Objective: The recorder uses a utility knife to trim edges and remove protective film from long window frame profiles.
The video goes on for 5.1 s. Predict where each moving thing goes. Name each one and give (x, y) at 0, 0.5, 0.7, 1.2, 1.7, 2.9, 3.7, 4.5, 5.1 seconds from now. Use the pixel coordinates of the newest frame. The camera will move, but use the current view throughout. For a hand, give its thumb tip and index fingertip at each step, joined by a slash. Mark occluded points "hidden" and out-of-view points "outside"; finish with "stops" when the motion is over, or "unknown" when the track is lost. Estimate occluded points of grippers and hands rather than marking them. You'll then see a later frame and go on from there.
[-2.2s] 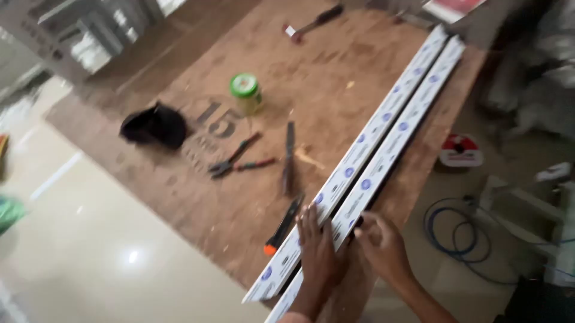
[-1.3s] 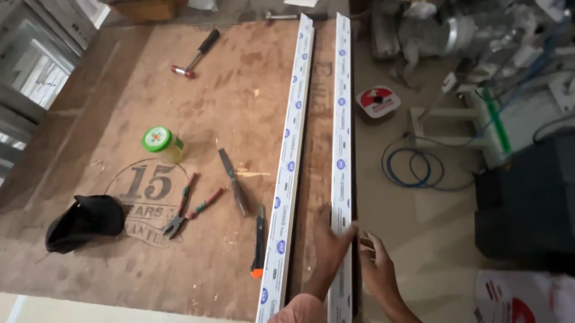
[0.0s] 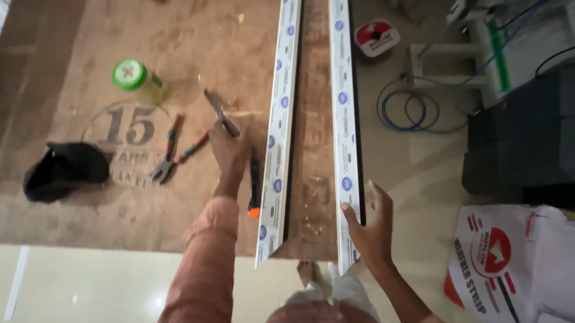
white window frame profile: (344, 108) (354, 108) (358, 110) (357, 117) (357, 122) (357, 194) (360, 199) (359, 137) (360, 133)
wooden-handled chisel: (228, 124) (402, 205) (407, 236) (423, 278) (403, 285) (385, 269) (386, 256) (384, 237) (383, 218)
left hand: (241, 128)/(226, 122) (390, 248)/(391, 210) (379, 188)/(358, 161) (370, 161)/(352, 136) (372, 155)/(346, 127) (363, 140)/(348, 129) (374, 148)/(347, 131) stops
right hand: (344, 207)/(373, 184) (401, 191)/(401, 178) (415, 213)/(403, 205) (433, 250)/(436, 233) (404, 289)/(408, 261) (392, 289)/(393, 259) (396, 284)/(393, 254) (396, 261)/(392, 235) (394, 240)/(389, 218)

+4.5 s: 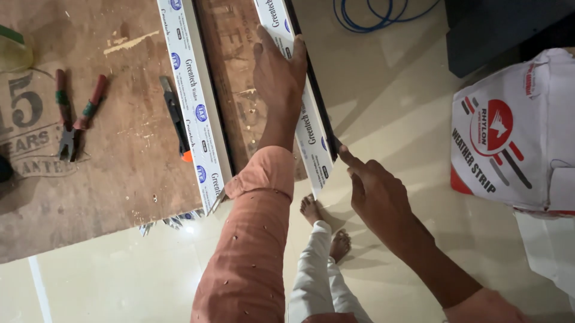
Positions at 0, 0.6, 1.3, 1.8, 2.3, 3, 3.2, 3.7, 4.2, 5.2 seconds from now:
white window frame profile: (280, 31) (279, 25) (270, 14) (267, 12) (266, 7) (261, 2) outside outside outside outside
wooden-handled chisel: (341, 151) (335, 128) (322, 95) (311, 71) (307, 58) (294, 21) (290, 10) outside outside outside
left hand: (298, 40)/(256, 26) (297, 38)/(254, 27) (296, 37)/(253, 25) (286, 34)/(252, 25) (276, 35)/(252, 24) (275, 35)/(248, 23) (274, 35)/(246, 22) (275, 33)/(246, 20) (269, 30)/(241, 16) (261, 25)/(235, 10)
right hand: (353, 176)/(343, 147) (346, 151)/(336, 128) (332, 113)/(323, 96) (322, 88)/(313, 70) (315, 73)/(305, 51) (299, 29)/(290, 13) (295, 20)/(287, 2) (289, 7)/outside outside outside

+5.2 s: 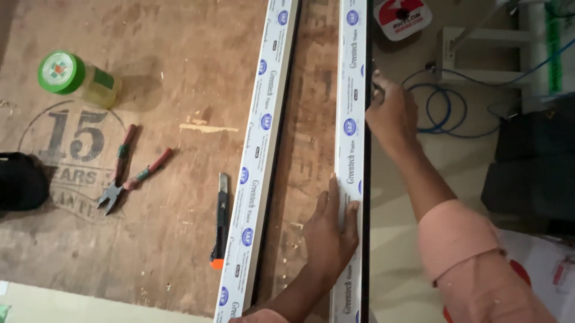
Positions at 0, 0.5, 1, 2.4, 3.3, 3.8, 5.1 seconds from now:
white window frame profile: (350, 135) (373, 68) (379, 21) (376, 4) outside outside outside
wooden-handled chisel: (376, 85) (383, 77) (391, 86) (389, 38) outside outside outside
left hand: (354, 205)/(333, 177) (363, 115)/(348, 98) (368, 40)/(357, 42) (368, 45)/(352, 36) (363, 34)/(349, 27) (357, 34)/(344, 29) (364, 54)/(333, 28)
right hand: (378, 93)/(376, 77) (384, 92)/(382, 74) (387, 91)/(386, 78) (389, 42)/(388, 30) outside outside outside

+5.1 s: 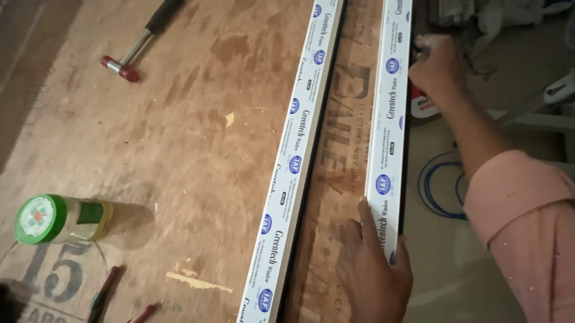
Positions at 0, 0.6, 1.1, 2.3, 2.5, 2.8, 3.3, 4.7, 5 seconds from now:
white window frame profile: (386, 166) (387, 156) (399, 195) hidden hidden hidden hidden hidden hidden
white window frame profile: (293, 157) (293, 157) (293, 157) (293, 157) (293, 157) (293, 157) (293, 157) outside outside
wooden-handled chisel: (418, 54) (440, 27) (436, 190) outside outside hidden outside outside outside
right hand: (417, 56)/(420, 42) (438, 36)/(443, 20) (407, 167)/(423, 138) outside outside unknown

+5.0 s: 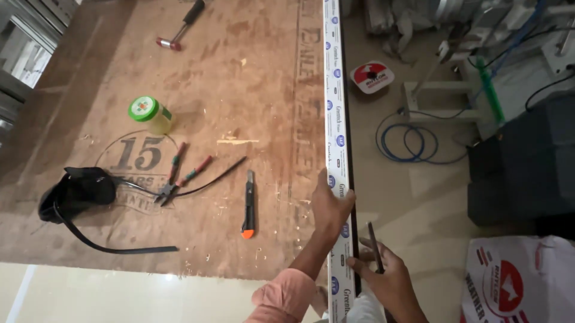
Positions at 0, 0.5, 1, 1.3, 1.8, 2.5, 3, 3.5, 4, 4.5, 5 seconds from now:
white window frame profile: (337, 144) (345, 149) (344, 194) (349, 203) (352, 213) (353, 215) (354, 212) (354, 203) (346, 178) (341, 150) (340, 135)
wooden-handled chisel: (376, 251) (398, 290) (385, 310) (379, 305) (377, 306) (378, 295) (372, 259) (365, 213) (361, 175) (358, 140) (356, 117)
left hand: (352, 192)/(330, 168) (358, 174)/(330, 157) (357, 153)/(327, 143) (364, 163)/(329, 148) (358, 159)/(334, 157) (356, 162)/(339, 158) (355, 159)/(339, 156) (355, 158)/(330, 149) (352, 159)/(328, 149) (349, 157)/(326, 148) (362, 172)/(324, 147)
right hand: (351, 260)/(361, 242) (379, 269)/(396, 248) (382, 322)/(390, 290) (378, 322)/(380, 290) (376, 322)/(377, 293) (380, 307)/(377, 279) (375, 261)/(370, 248) (369, 217)/(364, 203) (362, 177)/(358, 165) (358, 140)/(356, 132) (356, 119)/(355, 111)

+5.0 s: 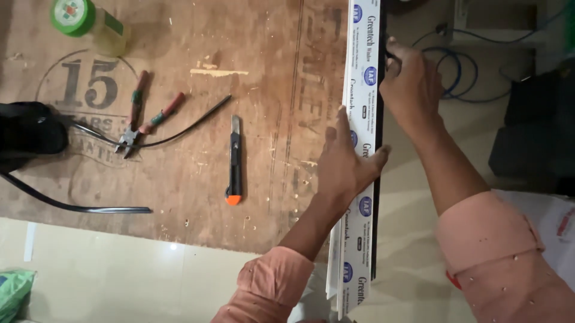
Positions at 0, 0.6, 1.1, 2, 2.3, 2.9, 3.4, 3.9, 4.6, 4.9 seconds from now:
white window frame profile: (364, 90) (367, 84) (364, 76) (376, 45) outside stops
wooden-handled chisel: (391, 57) (396, 39) outside (396, 0) outside outside outside outside outside outside
left hand: (391, 150)/(338, 106) (383, 153)/(338, 104) (380, 147)/(335, 101) outside outside outside outside outside outside outside
right hand: (391, 60)/(390, 46) (393, 38)/(389, 28) outside outside outside outside outside outside outside outside

